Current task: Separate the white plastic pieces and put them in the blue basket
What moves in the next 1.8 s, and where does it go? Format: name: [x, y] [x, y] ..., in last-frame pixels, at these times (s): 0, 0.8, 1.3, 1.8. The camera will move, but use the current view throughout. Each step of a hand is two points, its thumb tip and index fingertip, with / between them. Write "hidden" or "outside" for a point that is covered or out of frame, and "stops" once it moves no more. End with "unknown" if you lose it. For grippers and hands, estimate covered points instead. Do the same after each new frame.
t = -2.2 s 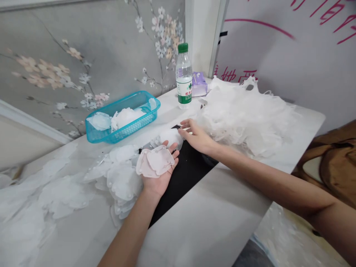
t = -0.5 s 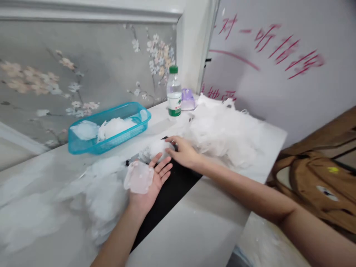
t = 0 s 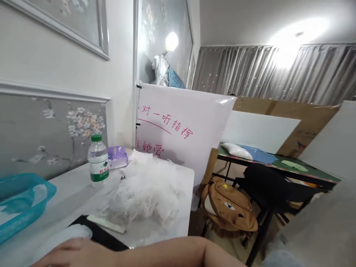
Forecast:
white plastic piece: hidden outside [68, 254] [65, 263]

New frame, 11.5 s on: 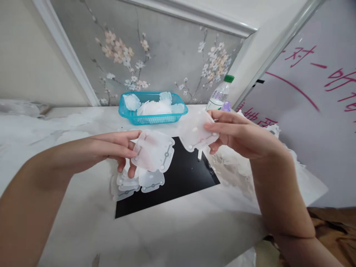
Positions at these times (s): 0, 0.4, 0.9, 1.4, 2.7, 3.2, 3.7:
white plastic piece: [197, 130] [164, 151] [158, 98] hidden hidden hidden hidden
white plastic piece: hidden hidden hidden hidden [153, 143] [154, 158] [143, 160]
white plastic piece: [152, 180] [152, 180] [152, 180] [152, 180] [152, 180] [155, 185] [169, 169]
right hand: [203, 128]/[202, 132] [168, 149]/[171, 148] [165, 104]/[170, 101] [167, 151]/[171, 141] [160, 182]/[161, 174] [158, 195]/[153, 178] [164, 172]/[167, 180]

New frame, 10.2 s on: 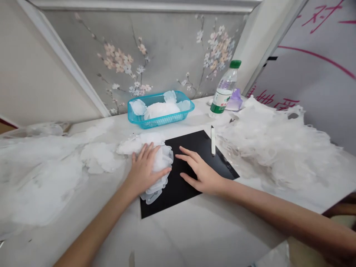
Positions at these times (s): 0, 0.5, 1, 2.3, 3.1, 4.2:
stack of white plastic pieces: [160, 163] [160, 163] [166, 163] [181, 178] [180, 171] [180, 167]
left hand: [168, 167]/[161, 149] [173, 177]/[166, 157] [159, 173]/[173, 159] [186, 175]/[180, 162] [183, 171]/[182, 166] [181, 174]/[182, 168]
right hand: [183, 174]/[175, 157] [186, 170]/[181, 164] [190, 170]/[186, 163] [202, 151]/[200, 151] [195, 175]/[188, 150] [203, 147]/[204, 144]

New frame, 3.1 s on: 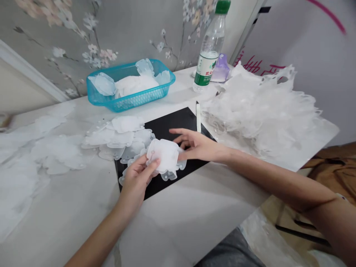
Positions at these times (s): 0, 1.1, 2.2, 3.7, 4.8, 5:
stack of white plastic pieces: [163, 156] [162, 152] [160, 152] [155, 150] [160, 153] [158, 155]
white plastic piece: hidden [172, 169] [172, 169] [172, 169] [179, 126] [159, 152]
left hand: [162, 159]/[161, 153] [160, 162]/[162, 155] [158, 158]/[159, 150] [151, 154]/[152, 149] [152, 154]/[155, 152] [152, 155]/[155, 152]
right hand: [176, 161]/[167, 133] [183, 128]/[185, 124] [178, 148]/[173, 146] [178, 165]/[175, 158] [186, 129]/[188, 129] [179, 156]/[172, 157]

